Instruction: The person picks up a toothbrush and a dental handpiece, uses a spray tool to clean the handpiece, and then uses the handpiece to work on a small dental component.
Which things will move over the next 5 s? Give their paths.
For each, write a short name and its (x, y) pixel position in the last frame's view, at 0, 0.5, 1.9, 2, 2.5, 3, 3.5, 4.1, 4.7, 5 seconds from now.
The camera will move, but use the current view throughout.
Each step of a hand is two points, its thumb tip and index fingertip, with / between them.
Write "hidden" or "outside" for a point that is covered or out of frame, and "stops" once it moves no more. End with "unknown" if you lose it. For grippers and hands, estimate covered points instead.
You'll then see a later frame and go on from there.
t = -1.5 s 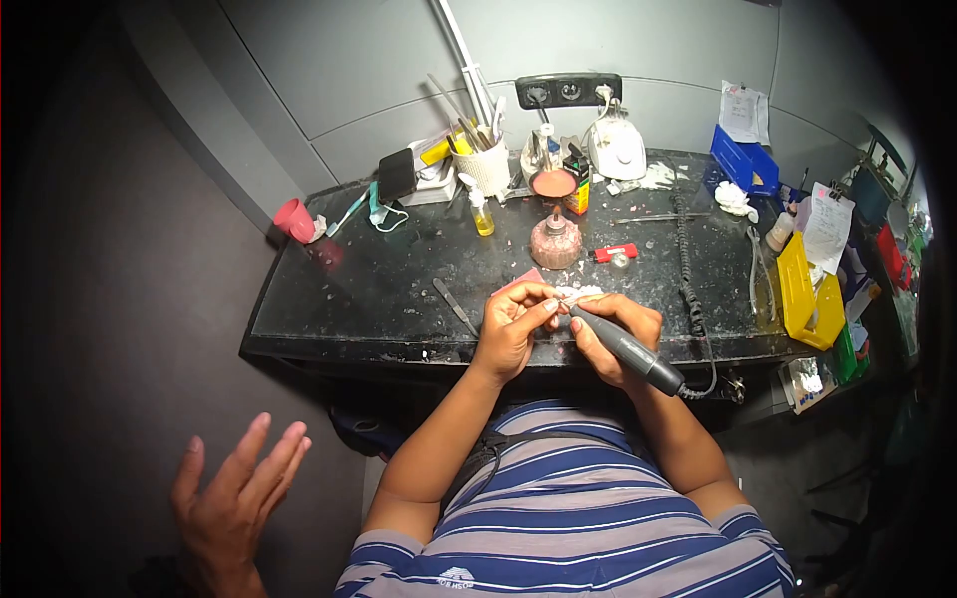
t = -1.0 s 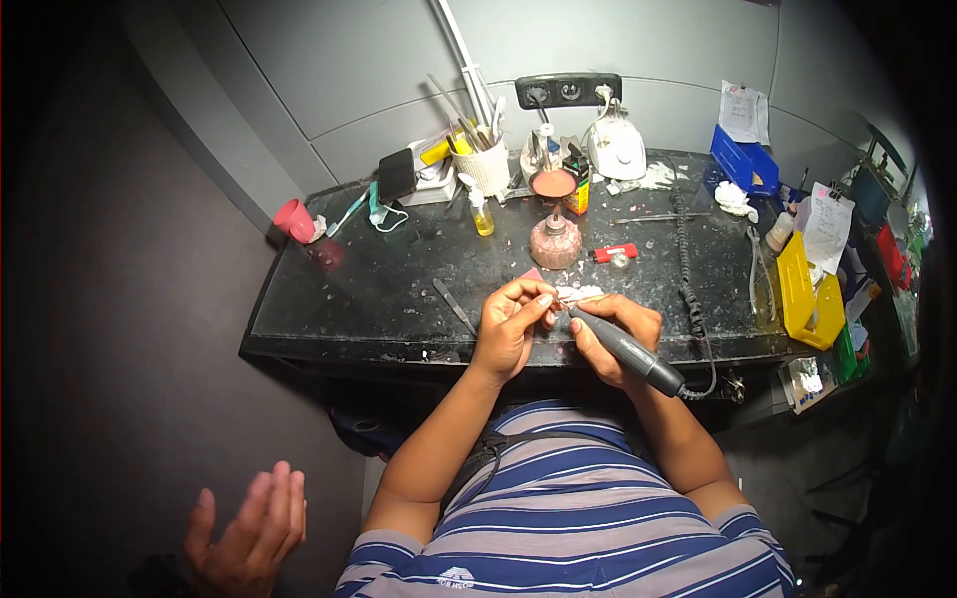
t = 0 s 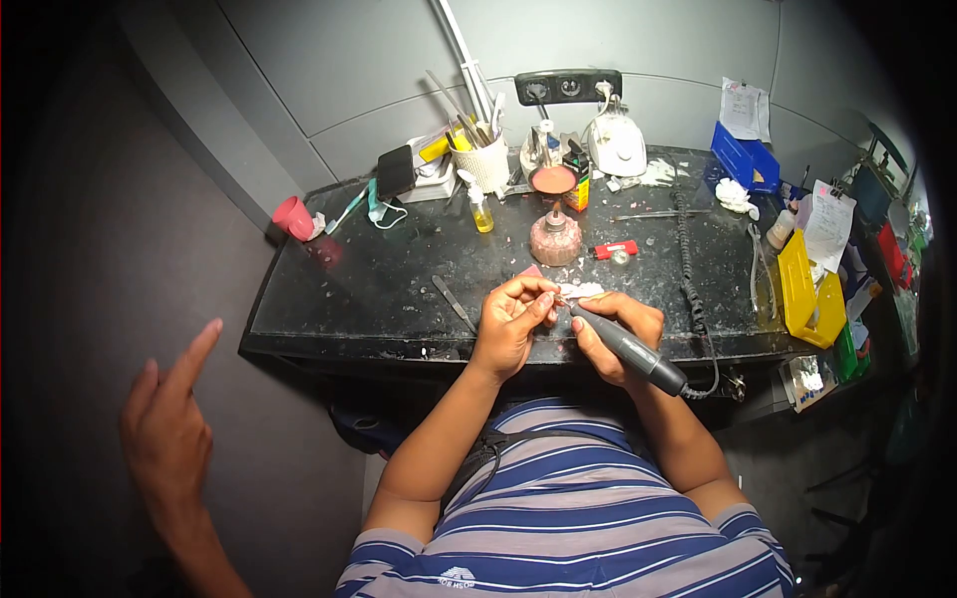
gray corded dental handpiece: (628, 348) (629, 349) (624, 351) (623, 352) (620, 352) (620, 352) (622, 351) (630, 359) (629, 359) (657, 343)
small artificial tooth: (555, 292) (548, 291) (549, 292) (549, 291) (547, 292) (548, 292) (546, 292) (544, 290) (545, 288) (522, 274)
left hand: (547, 294)/(552, 284) (545, 290)/(557, 284) (546, 291)/(557, 285) (545, 290)/(557, 285) (544, 289)/(555, 285) (544, 290)/(554, 287) (543, 291)/(553, 286) (542, 288)/(549, 280) (542, 287)/(549, 277) (517, 274)/(519, 263)
right hand: (578, 316)/(584, 301) (578, 316)/(584, 301) (575, 321)/(579, 304) (574, 321)/(580, 303) (573, 319)/(579, 303) (572, 321)/(576, 303) (572, 325)/(577, 308) (578, 334)/(582, 319) (578, 333)/(583, 316) (607, 318)/(611, 304)

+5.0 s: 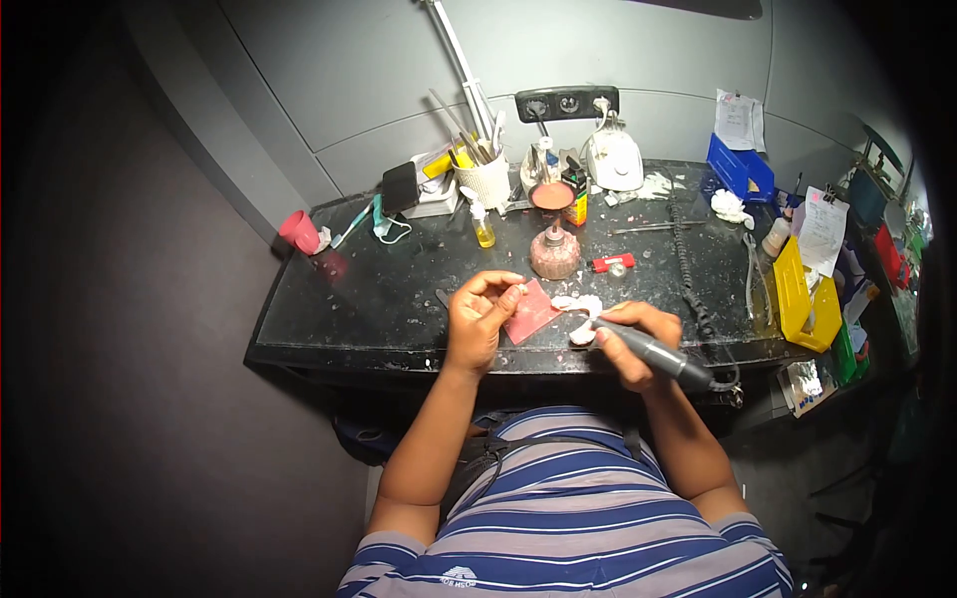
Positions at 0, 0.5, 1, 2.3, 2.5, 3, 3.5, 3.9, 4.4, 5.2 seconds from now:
gray corded dental handpiece: (652, 351) (699, 332) stops
small artificial tooth: (522, 287) (497, 295) stops
pink wax sheet: (531, 311) (531, 311) (531, 311) (531, 311) (531, 311) (531, 311) (531, 311) (527, 312) (528, 312) (516, 292)
left hand: (517, 287)/(519, 277) (452, 225)/(438, 214) (403, 185)/(392, 188) (392, 194)/(407, 207) (402, 196)/(401, 200) (500, 277)/(499, 267) (504, 285)/(494, 286) (530, 322)/(514, 292) (537, 332)/(524, 282) (526, 312)/(508, 266)
right hand: (603, 328)/(608, 314) (654, 309)/(656, 302) (658, 309)/(661, 302) (653, 311)/(656, 307) stops

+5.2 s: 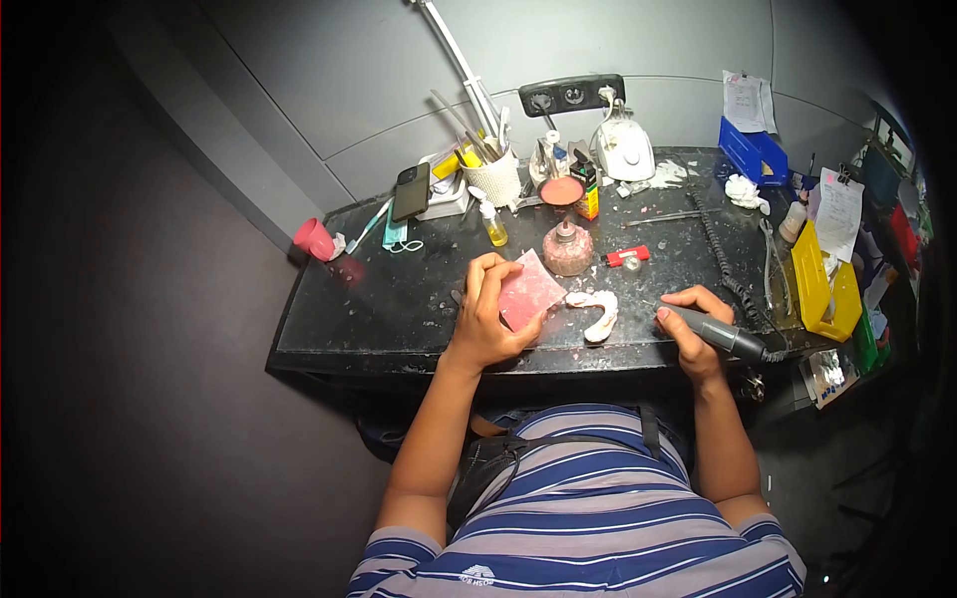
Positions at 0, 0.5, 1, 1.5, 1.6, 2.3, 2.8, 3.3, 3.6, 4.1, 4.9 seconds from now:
gray corded dental handpiece: (713, 330) (711, 331) (713, 333) (719, 331) (720, 346) (716, 352) (704, 361) (702, 360) (700, 364) (703, 355) (685, 373)
small artificial tooth: (510, 294) (510, 294) (510, 294) (510, 294) (510, 294) (510, 294) (510, 294) (510, 294) (510, 294) (509, 294) (571, 321)
pink wax sheet: (528, 292) (534, 294) (422, 281) stops
left hand: (539, 311)/(518, 266) (544, 315)/(527, 268) (430, 273)/(414, 266) (557, 305)/(551, 307) (568, 314)/(568, 307) (535, 315)/(535, 305) (611, 368)/(606, 343) (576, 338)/(577, 344) (530, 312)/(526, 327) (502, 297)/(501, 285) (562, 321)/(571, 309)
right hand: (663, 308)/(664, 301) (660, 309)/(663, 301) (662, 308)/(665, 302) (666, 318)/(664, 310) (674, 333)/(669, 321) (681, 350)/(666, 334) (662, 359)/(650, 345) (658, 360)/(644, 347) (655, 361)/(643, 348) (653, 351)/(646, 339) (626, 362)/(629, 347)

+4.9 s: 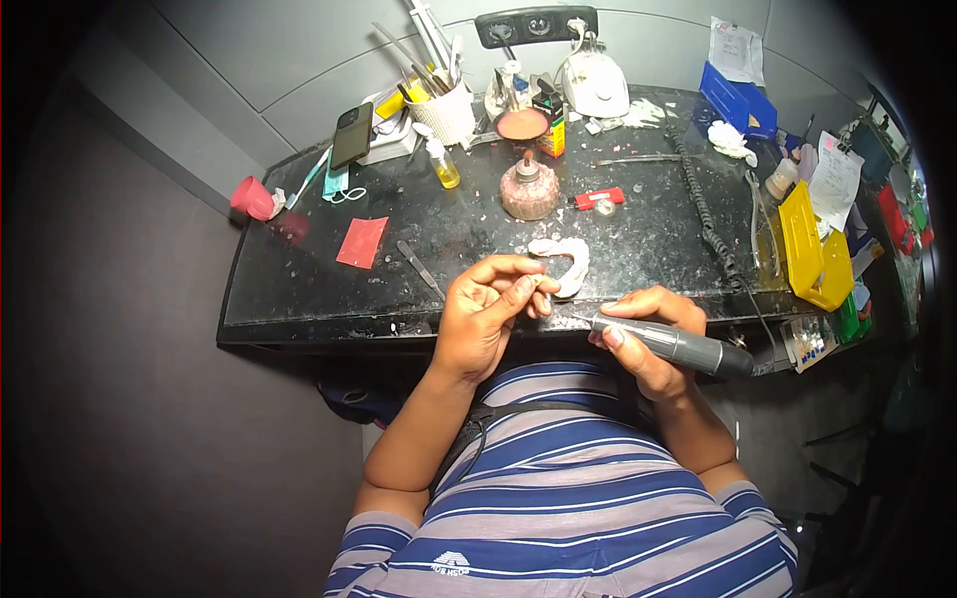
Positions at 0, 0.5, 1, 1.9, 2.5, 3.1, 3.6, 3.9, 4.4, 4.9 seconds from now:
gray corded dental handpiece: (674, 344) (639, 336) (637, 326) (616, 341) (608, 344) (611, 345) (611, 344) (615, 342) (641, 334) (636, 336)
right hand: (605, 329)/(608, 311) (585, 304)/(592, 265) (573, 290)/(581, 254) (562, 294)/(570, 275) (559, 295)/(567, 277) (559, 295)/(565, 278) (559, 296)/(566, 279) (560, 297)/(566, 279) (582, 292)/(588, 273) (581, 294)/(587, 274)

